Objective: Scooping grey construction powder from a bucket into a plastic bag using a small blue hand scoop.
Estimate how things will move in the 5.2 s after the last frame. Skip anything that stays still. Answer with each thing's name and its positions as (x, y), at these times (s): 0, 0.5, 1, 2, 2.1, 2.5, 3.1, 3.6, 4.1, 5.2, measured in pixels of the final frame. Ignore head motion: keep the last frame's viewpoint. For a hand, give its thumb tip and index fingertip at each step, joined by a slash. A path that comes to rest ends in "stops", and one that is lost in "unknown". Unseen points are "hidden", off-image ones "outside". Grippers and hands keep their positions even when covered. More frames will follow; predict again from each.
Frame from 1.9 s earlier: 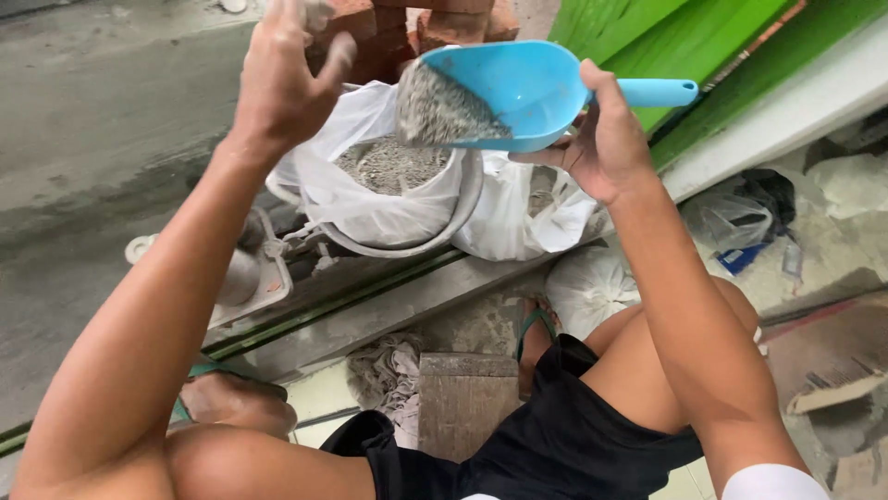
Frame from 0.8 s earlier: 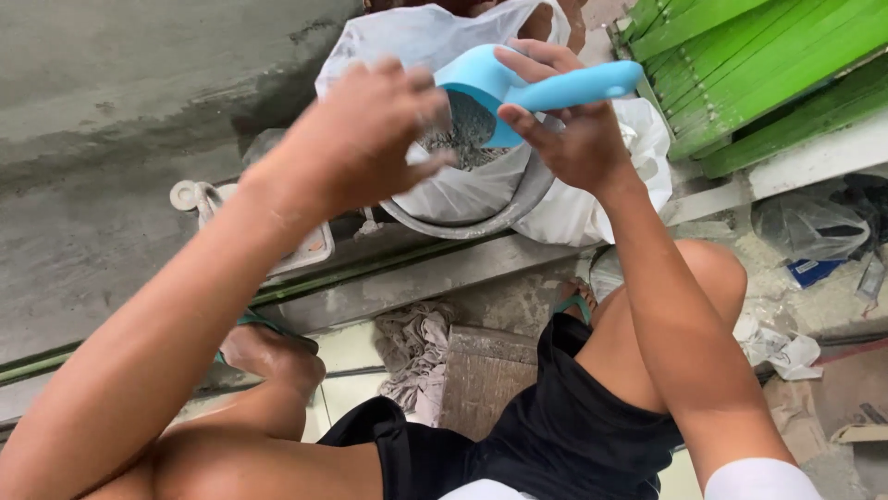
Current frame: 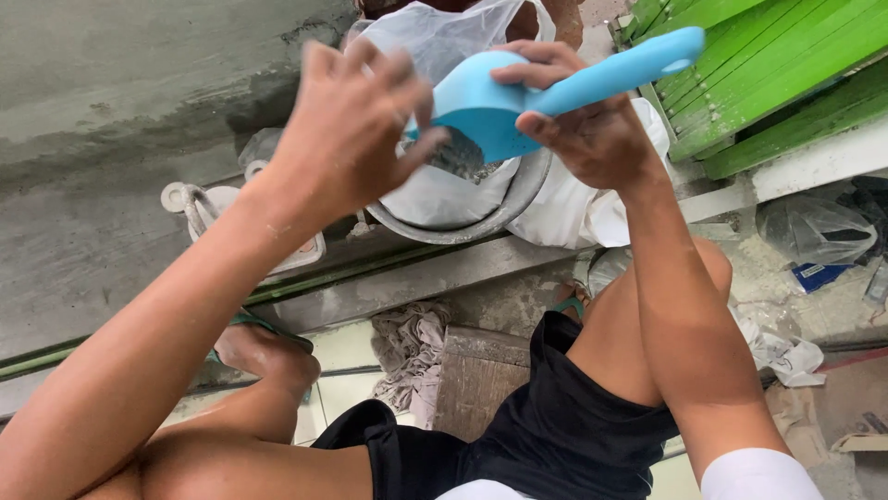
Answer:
blue plastic hand scoop: (499, 100) (471, 118) (454, 147) (462, 129) (472, 117) (468, 122) (677, 48) (752, 147) (655, 188) (603, 159)
large translucent plastic bag: (451, 146) (429, 128) (440, 132) (433, 137) (432, 137) (418, 133) (445, 134) (420, 103) stops
small white plastic bag: (590, 201) (590, 201) (590, 201) (590, 201) (590, 201) (590, 201) (590, 201) (590, 201) (616, 166) (621, 147)
left hand: (444, 141)/(408, 108) (335, 88)/(324, 66) (485, 25)/(513, 30) unknown
right hand: (526, 123)/(500, 78) (499, 143)/(474, 105) (456, 184)/(434, 143) (473, 177)/(442, 151) (483, 167)/(457, 137) (487, 176)/(453, 151) (812, 74)/(799, 1) (813, 147)/(819, 118) (668, 183)/(657, 163) (571, 163)/(573, 147)

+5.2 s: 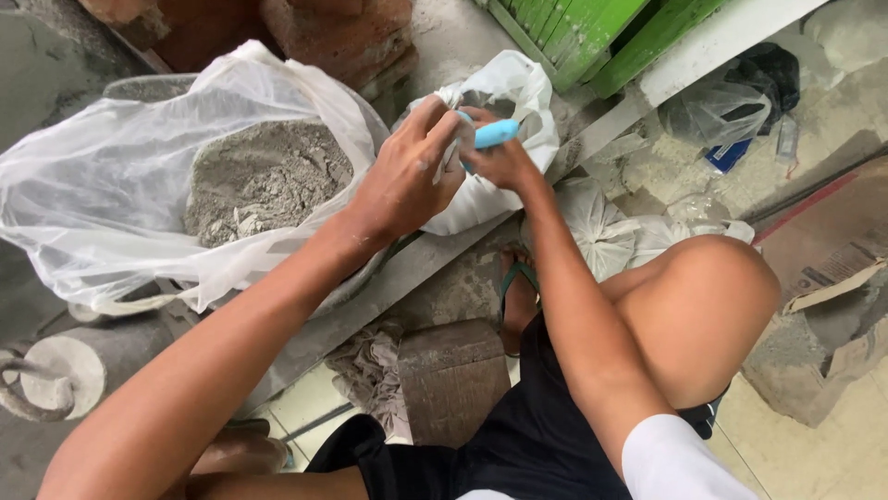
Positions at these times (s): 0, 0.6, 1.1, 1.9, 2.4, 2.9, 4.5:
blue plastic hand scoop: (486, 135) (492, 144) (482, 128) (588, 79) (502, 67) (359, 135) (513, 66)
large translucent plastic bag: (215, 181) (215, 181) (215, 181) (215, 181) (215, 181) (244, 212) (235, 182)
small white plastic bag: (486, 139) (484, 148) (490, 151) (477, 185) stops
left hand: (448, 157)/(465, 137) (459, 155)/(468, 142) (445, 165)/(468, 147) (439, 111)/(432, 84) (99, 65)/outside (106, 202)/(89, 229) unknown
right hand: (454, 151)/(450, 132) (461, 144)/(463, 129) (486, 110)/(481, 98) (678, 81)/(609, 77) (645, 34)/(533, 6) (401, 97)/(357, 32) (572, 80)/(552, 70)

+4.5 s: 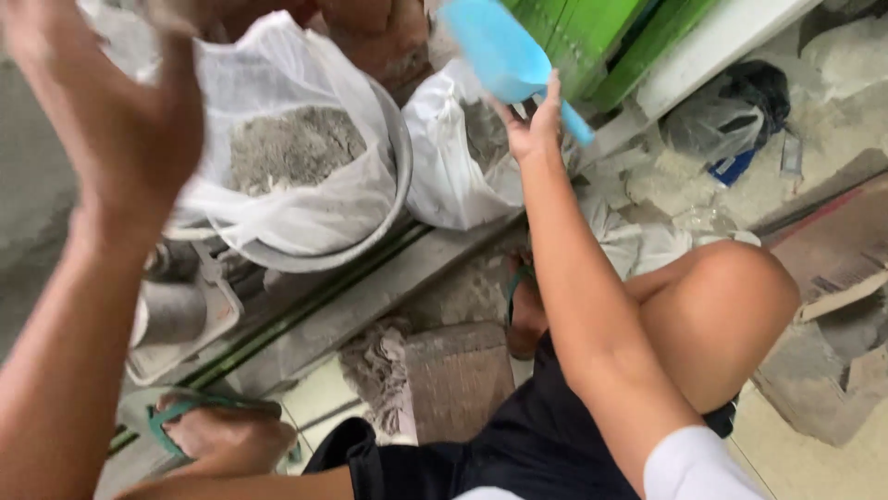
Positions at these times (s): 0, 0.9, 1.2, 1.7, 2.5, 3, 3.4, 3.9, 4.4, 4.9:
blue plastic hand scoop: (506, 58) (496, 129) (481, 139) (487, 163) (472, 136) (487, 129) (498, 108) (564, 52) outside (388, 48)
small white plastic bag: (465, 153) (477, 125) (481, 123) (476, 126) (469, 123) (470, 122) (472, 131) (466, 161) stops
right hand: (556, 67)/(542, 64) (489, 153)/(476, 127) (458, 159)/(471, 126) (470, 170)/(474, 153) (459, 128)/(465, 111) (496, 112)/(503, 107) (525, 84)/(522, 101) (621, 33)/(589, 51) outside (443, 11)/(416, 25)

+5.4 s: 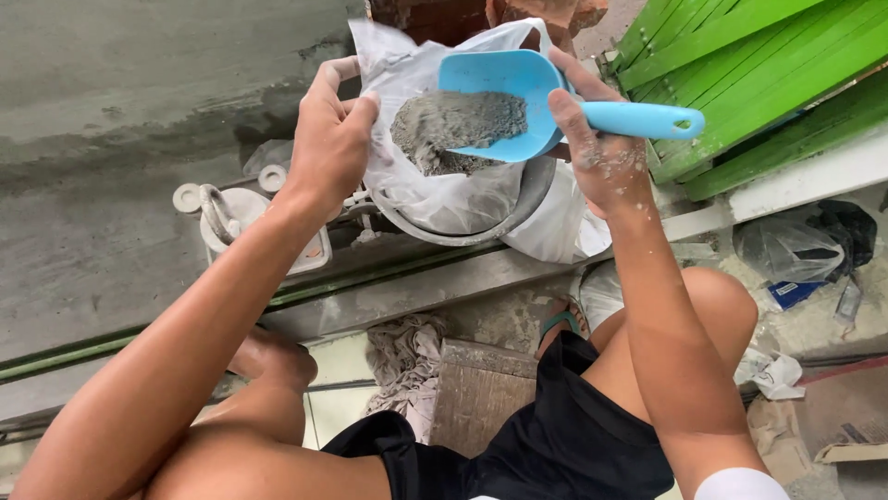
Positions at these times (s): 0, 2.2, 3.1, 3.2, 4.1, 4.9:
blue plastic hand scoop: (524, 107) (516, 125) (511, 149) (513, 136) (724, 149) (647, 189)
large translucent plastic bag: (444, 139) (447, 161) (451, 152) (447, 153) (458, 142) (458, 142)
small white plastic bag: (562, 215) (562, 215) (562, 215) (562, 215) (562, 215) (611, 189)
left hand: (370, 98)/(372, 68) (515, 68)/(525, 37) (392, 211)/(391, 231) (395, 208)/(393, 228) (678, 168)/(656, 143) (569, 200)/(560, 203)
right hand: (556, 98)/(548, 55) (521, 162)/(497, 139) (522, 177)/(497, 145) (535, 165)/(515, 126) (775, 158)/(789, 143) (626, 196)/(639, 173)

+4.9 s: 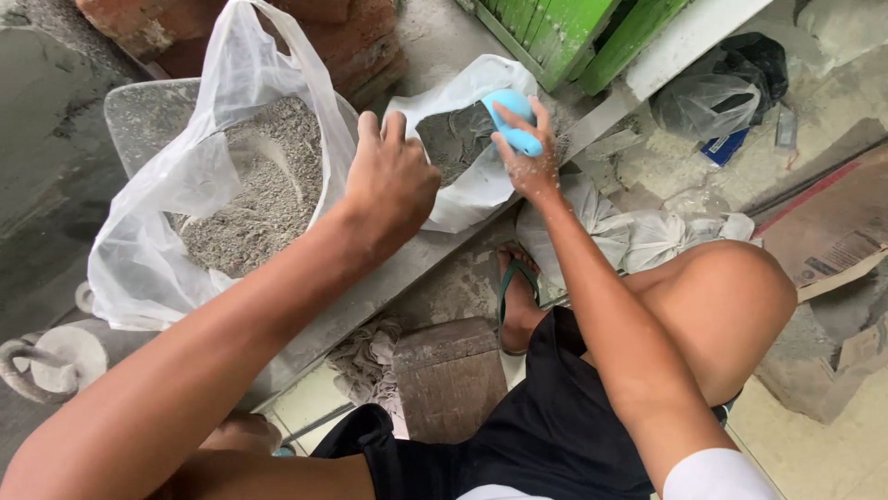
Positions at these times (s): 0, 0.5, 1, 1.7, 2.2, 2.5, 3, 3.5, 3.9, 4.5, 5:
blue plastic hand scoop: (513, 118) (480, 137) (469, 157) (483, 143) (470, 142) (479, 150) (495, 133) (533, 83) (413, 44) (289, 150) (171, 189)
large translucent plastic bag: (229, 181) (229, 181) (229, 181) (229, 181) (229, 181) (229, 181) (229, 181) (229, 181) (229, 181) (219, 197) (202, 219)
small white plastic bag: (461, 146) (456, 145) (474, 128) (479, 118) (465, 121) (470, 128) (455, 158) (452, 169) stops
left hand: (411, 184)/(408, 188) (410, 232)/(413, 220) (430, 184)/(438, 174) (444, 175)/(452, 159) (427, 165)/(433, 158) (415, 158)/(424, 163) (404, 165)/(409, 147) (361, 114)/(373, 102) (249, 215)/(183, 105) (65, 132)/(60, 190) (128, 259)/(136, 307)
right hand: (496, 135)/(497, 104) (476, 149)/(464, 126) (451, 173)/(447, 152) (446, 170)/(445, 142) (443, 150)/(446, 118) (458, 142)/(459, 127) (538, 125)/(529, 114) (612, 85)/(582, 85) (518, 24)/(472, 15) (326, 113)/(323, 76) (237, 225)/(182, 191)

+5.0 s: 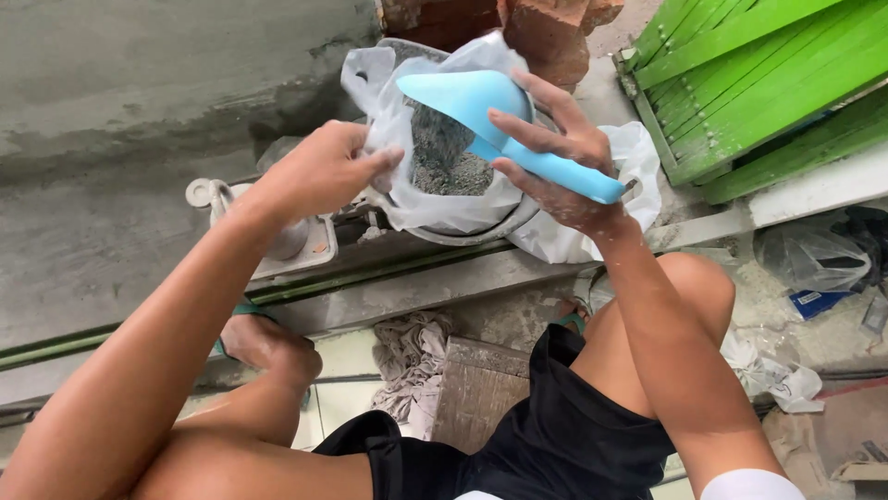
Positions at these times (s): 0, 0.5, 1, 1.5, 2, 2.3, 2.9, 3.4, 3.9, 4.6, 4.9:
blue plastic hand scoop: (483, 114) (478, 125) (505, 119) (529, 106) (717, 94) (685, 184) (601, 205) (637, 175) (633, 178) (613, 194) (629, 179)
large translucent plastic bag: (441, 150) (440, 143) (451, 133) (461, 136) (453, 119) stops
small white plastic bag: (590, 201) (590, 201) (590, 201) (590, 201) (590, 201) (590, 201) (609, 187) (633, 179) (628, 173) (643, 166) (666, 165)
left hand: (400, 151)/(383, 187) (377, 89)/(377, 100) (381, 66)/(383, 77) (424, 69)/(402, 65) (610, 86)/(621, 72) (655, 164)/(654, 133) (575, 184)/(573, 191) (614, 135)/(616, 127) (635, 131)/(626, 136) (633, 120)/(618, 130) (638, 115)/(625, 133)
right hand: (499, 158)/(495, 118) (492, 157)/(483, 117) (522, 161)/(504, 130) (549, 140)/(555, 94) (801, 131)/(790, 104) (703, 188)/(721, 161) (587, 204)/(594, 184) (617, 188)/(632, 163) (613, 197)/(620, 181) (597, 208)/(595, 195) (613, 201)/(640, 165)

